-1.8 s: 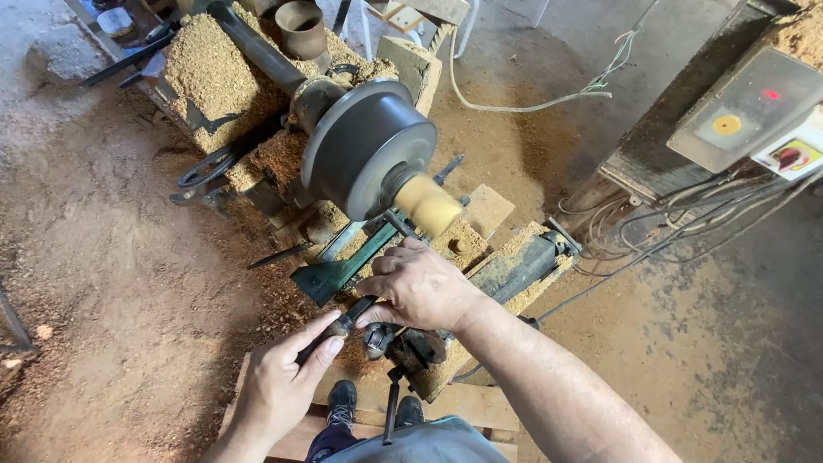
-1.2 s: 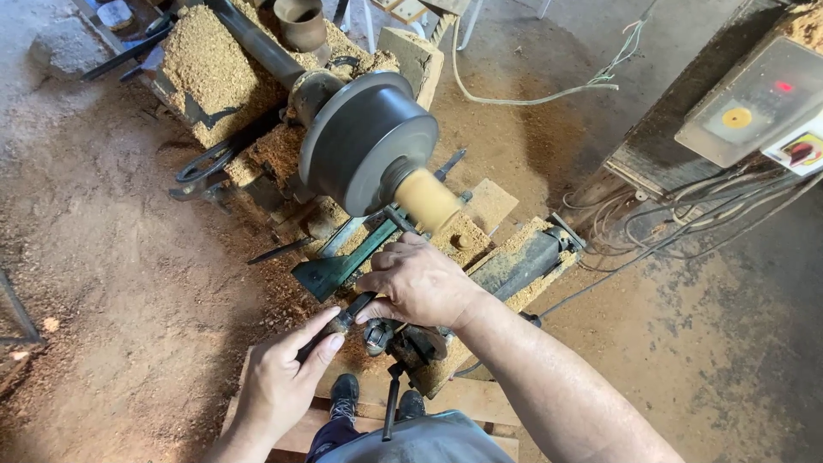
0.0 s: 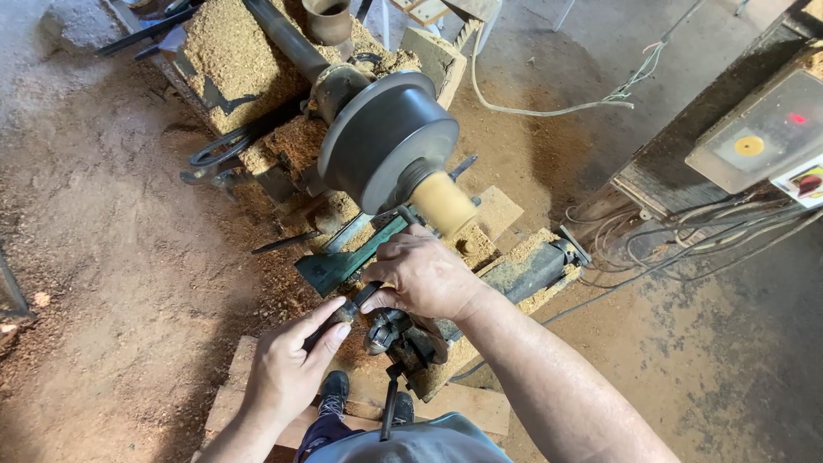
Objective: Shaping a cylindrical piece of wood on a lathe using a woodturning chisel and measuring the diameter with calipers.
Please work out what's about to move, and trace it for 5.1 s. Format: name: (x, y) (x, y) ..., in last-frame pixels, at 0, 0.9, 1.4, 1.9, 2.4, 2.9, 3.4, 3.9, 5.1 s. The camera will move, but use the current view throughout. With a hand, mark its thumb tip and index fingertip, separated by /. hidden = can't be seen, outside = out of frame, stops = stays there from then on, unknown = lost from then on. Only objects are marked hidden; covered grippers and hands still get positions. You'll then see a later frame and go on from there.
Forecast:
right hand: (364, 308)/(365, 280) (369, 288)/(361, 280) (363, 289)/(358, 277) (366, 292)/(354, 276) (366, 288)/(353, 274) (363, 289)/(355, 276) (358, 294)/(355, 277) (355, 305)/(360, 282) (363, 298)/(386, 284)

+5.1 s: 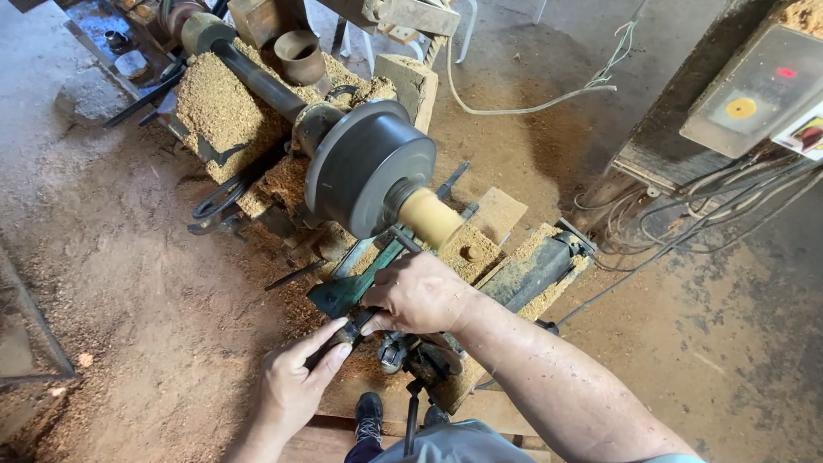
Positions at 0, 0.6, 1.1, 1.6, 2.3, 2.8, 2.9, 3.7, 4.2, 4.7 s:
right hand: (362, 323)/(383, 305) (363, 326)/(383, 306) (365, 320)/(385, 304) (361, 334)/(375, 308) (363, 333)/(364, 306) (371, 321)/(357, 300) (375, 314)/(356, 300) (374, 311)/(355, 299) (362, 317)/(353, 301) (360, 320)/(356, 302)

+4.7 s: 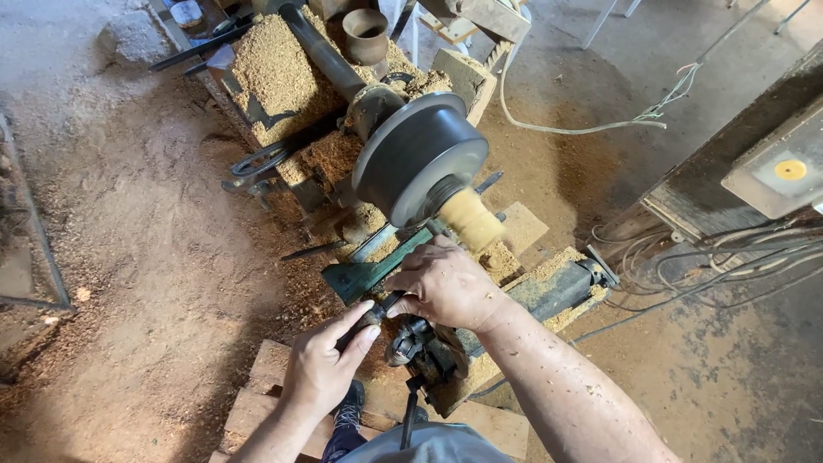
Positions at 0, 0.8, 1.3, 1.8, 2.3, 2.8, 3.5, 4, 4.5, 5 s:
right hand: (389, 307)/(387, 289) (388, 309)/(397, 293) (386, 313)/(399, 295) (385, 311)/(409, 293) (390, 309)/(412, 293) (391, 304)/(416, 295) (388, 312)/(414, 296) (387, 314)/(405, 293) (399, 304)/(406, 296) (400, 303)/(399, 293)

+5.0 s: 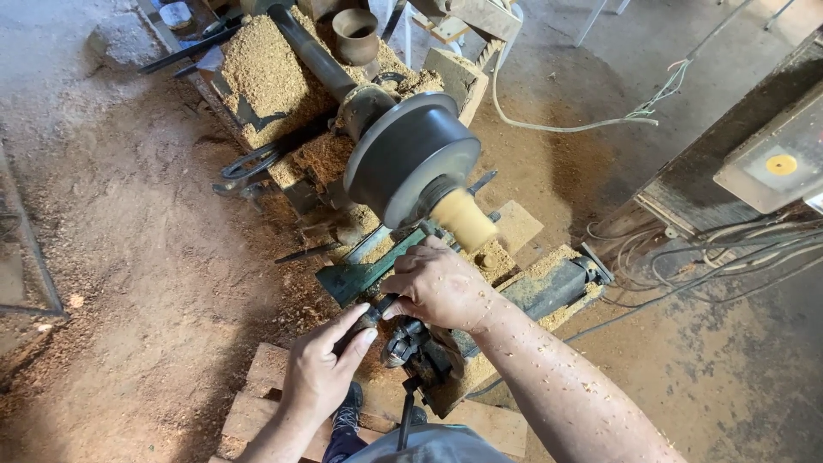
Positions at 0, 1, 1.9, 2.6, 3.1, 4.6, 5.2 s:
right hand: (393, 304)/(391, 295) (393, 301)/(381, 286) (381, 303)/(384, 291) (375, 314)/(393, 296) stops

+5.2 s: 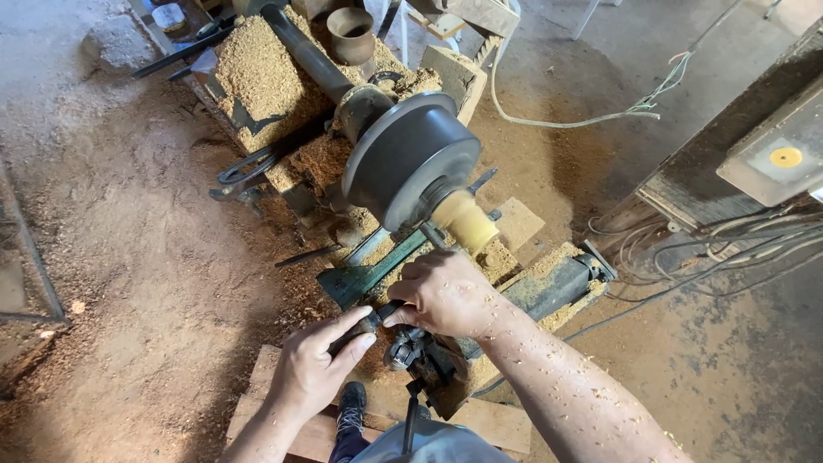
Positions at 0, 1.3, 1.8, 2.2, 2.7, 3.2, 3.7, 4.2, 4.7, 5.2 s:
dark-handled woodturning chisel: (382, 314) (382, 312) (382, 311) (384, 311) (382, 312) (376, 320) (392, 334) (388, 326) (385, 317) (385, 314)
left hand: (369, 343)/(367, 309) (369, 345)/(363, 312) (372, 343)/(362, 310) (374, 344)/(365, 311) (374, 344)/(364, 311) (364, 350)/(363, 311) (382, 367)/(375, 329) (380, 363)/(372, 325) (381, 352)/(375, 315) (381, 349)/(375, 313)
right hand: (381, 319)/(407, 302) (389, 315)/(388, 300) (390, 313)/(384, 298) (398, 310)/(384, 296) (393, 312)/(382, 295) (380, 333)/(378, 304) (398, 351)/(386, 320) (392, 347)/(384, 317) (388, 340)/(382, 313) (385, 338)/(382, 309)

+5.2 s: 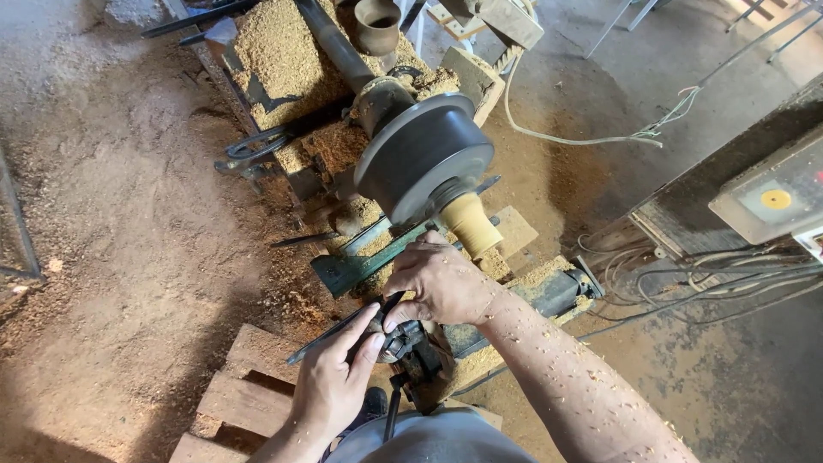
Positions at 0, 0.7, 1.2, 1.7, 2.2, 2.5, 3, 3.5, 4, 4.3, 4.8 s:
right hand: (387, 329)/(385, 301) (387, 325)/(383, 297) (387, 322)/(385, 295) (384, 324)/(386, 295) (384, 327)/(391, 297) (386, 328)/(396, 297) (389, 326)/(399, 298) (386, 329)/(409, 300) (383, 331)/(415, 301) stops

